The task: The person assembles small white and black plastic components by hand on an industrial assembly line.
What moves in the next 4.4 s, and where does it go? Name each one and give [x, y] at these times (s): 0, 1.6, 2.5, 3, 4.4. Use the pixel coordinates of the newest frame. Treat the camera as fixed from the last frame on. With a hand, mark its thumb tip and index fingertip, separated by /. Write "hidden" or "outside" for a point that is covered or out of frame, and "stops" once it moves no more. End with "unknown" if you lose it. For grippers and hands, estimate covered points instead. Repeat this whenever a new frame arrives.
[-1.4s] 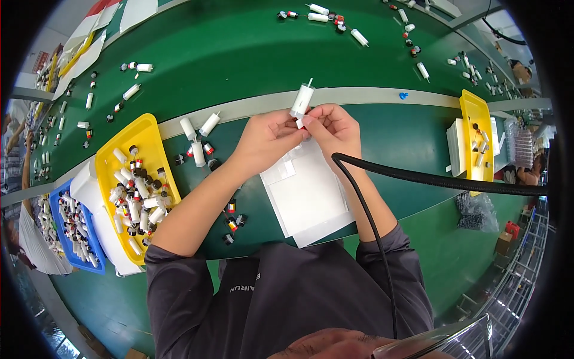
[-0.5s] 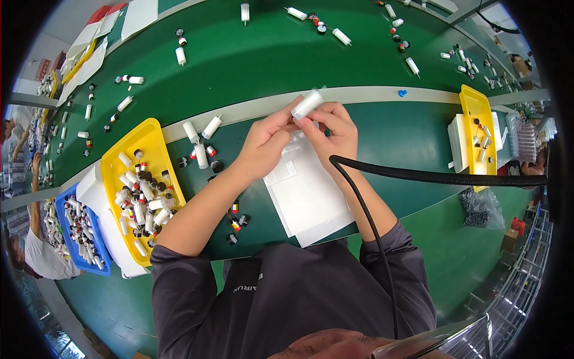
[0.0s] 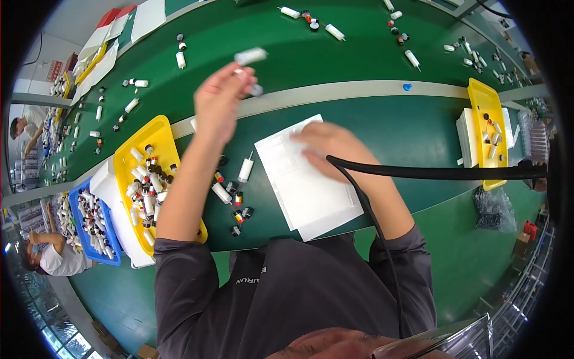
white cylinder assembly with wired black caps: [250, 57] [169, 84] stops
white cylinder assembly with wired black caps: [290, 13] [283, 111] [279, 77] [276, 76] [284, 69]
small white adhesive strip: hidden hidden [327, 77] [332, 71] [317, 83]
left hand: [241, 77]/[242, 64] [289, 117]/[286, 115] [300, 111]/[315, 93] [303, 109]/[311, 93] [306, 105]/[311, 90]
right hand: [307, 152]/[299, 136] [324, 142]/[324, 139] [307, 122]/[325, 88] [306, 122]/[330, 80] [315, 118]/[321, 92]

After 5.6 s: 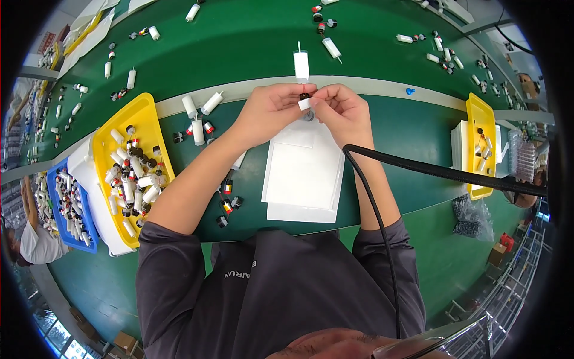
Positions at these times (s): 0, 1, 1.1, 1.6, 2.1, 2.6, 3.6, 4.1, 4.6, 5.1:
white cylinder assembly with wired black caps: [301, 66] [290, 43] [258, 24] [126, 49] stops
white cylinder assembly with wired black caps: [331, 48] [331, 48] [331, 48] [331, 48] [288, 72] [277, 67] [282, 62] [300, 66] [294, 67] [282, 58]
small white adhesive strip: [305, 104] [293, 79] hidden hidden hidden hidden hidden hidden hidden hidden
small white adhesive strip: hidden hidden hidden hidden hidden [322, 66] [308, 80] [307, 100] [305, 95] [301, 84]
left hand: [304, 108]/[313, 87] [287, 80]/[292, 65] [255, 62]/[257, 49] [299, 46]/[311, 38] [288, 73]/[298, 69] [274, 74]/[288, 62] [300, 98]/[306, 80] [306, 109]/[314, 86] [306, 102]/[313, 86] [297, 85]/[307, 72]
right hand: [313, 101]/[314, 98] [322, 111]/[318, 92] [330, 129]/[326, 112] [327, 142]/[330, 136] [330, 137]/[334, 133] [300, 110]/[319, 72] [307, 110]/[314, 88] [315, 101]/[318, 98] [312, 96]/[315, 95] [319, 102]/[321, 92]

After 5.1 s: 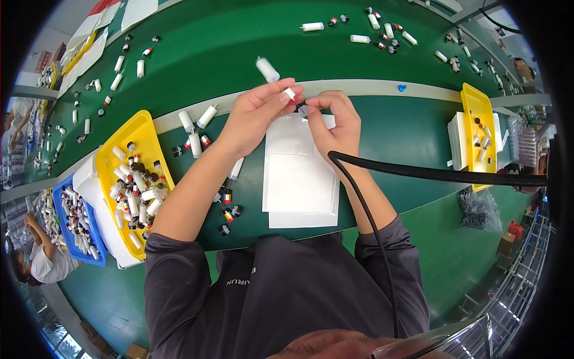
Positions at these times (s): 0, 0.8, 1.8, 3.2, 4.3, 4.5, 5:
white cylinder assembly with wired black caps: [267, 70] [276, 70] [282, 69] [278, 64] [288, 65] [288, 66] [300, 63]
left hand: [284, 95]/[294, 81] [291, 98]/[300, 86] [291, 96]/[301, 83] [289, 95]/[296, 81] [296, 101]/[303, 84] [294, 100]/[301, 84] [289, 93]/[289, 85]
right hand: [307, 110]/[308, 100] [307, 113]/[308, 108] [307, 118]/[304, 117] stops

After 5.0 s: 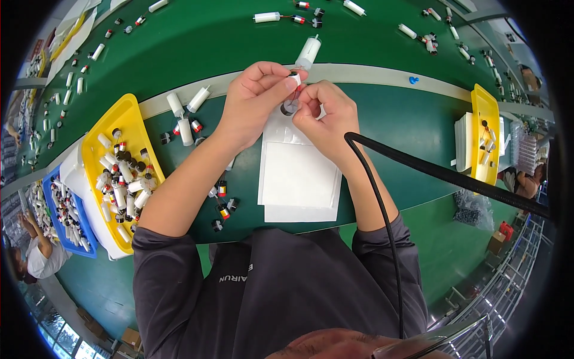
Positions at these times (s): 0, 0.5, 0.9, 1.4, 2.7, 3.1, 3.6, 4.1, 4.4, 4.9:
white cylinder assembly with wired black caps: [309, 52] [304, 46] [236, 20] [90, 71] stops
white cylinder assembly with wired black caps: [267, 17] [267, 17] [267, 17] [235, 15] [278, 92] [261, 69] [276, 57] [267, 54] [270, 56] [285, 61]
small white adhesive strip: hidden hidden hidden hidden [349, 126] [299, 77] [322, 77] [314, 83] [309, 95] [311, 91]
left hand: [289, 81]/[288, 72] [290, 80]/[287, 69] [220, 38]/[214, 26] [233, 21]/[227, 7] [280, 71]/[302, 88] [262, 55]/[297, 61] [303, 90]/[311, 76] [306, 93]/[311, 75] [309, 100]/[315, 78] [309, 95]/[318, 84]
right hand: [302, 108]/[306, 104] [306, 95]/[306, 74] [330, 98]/[327, 85] [329, 143]/[327, 127] [336, 137]/[346, 124] [292, 114]/[310, 84] [311, 103]/[329, 82] [310, 102]/[323, 86] [321, 93]/[321, 94] [319, 91]/[320, 93]

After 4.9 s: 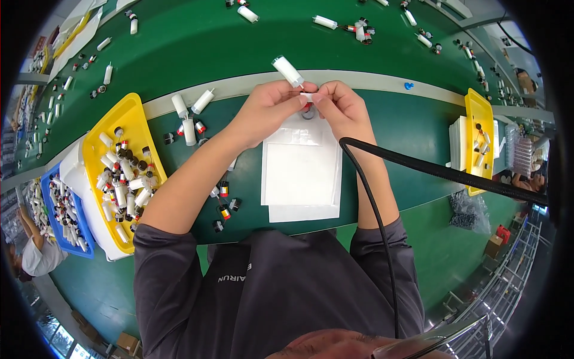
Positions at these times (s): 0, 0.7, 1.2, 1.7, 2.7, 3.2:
white cylinder assembly with wired black caps: [288, 71] [289, 53] [171, 20] stops
white cylinder assembly with wired black caps: [325, 22] [325, 22] [325, 22] outside [295, 53] [298, 44]
small white adhesive strip: [308, 97] [300, 83] hidden hidden hidden hidden
left hand: [305, 101]/[314, 90] [299, 84]/[310, 75] [176, 43]/[170, 30] [295, 19]/[291, 12] [303, 81]/[317, 80] [312, 90]/[322, 76]
right hand: [315, 97]/[316, 98] [309, 105]/[309, 86] [339, 145]/[339, 133] [335, 147]/[334, 136] [314, 111]/[325, 88] [323, 102]/[335, 92]

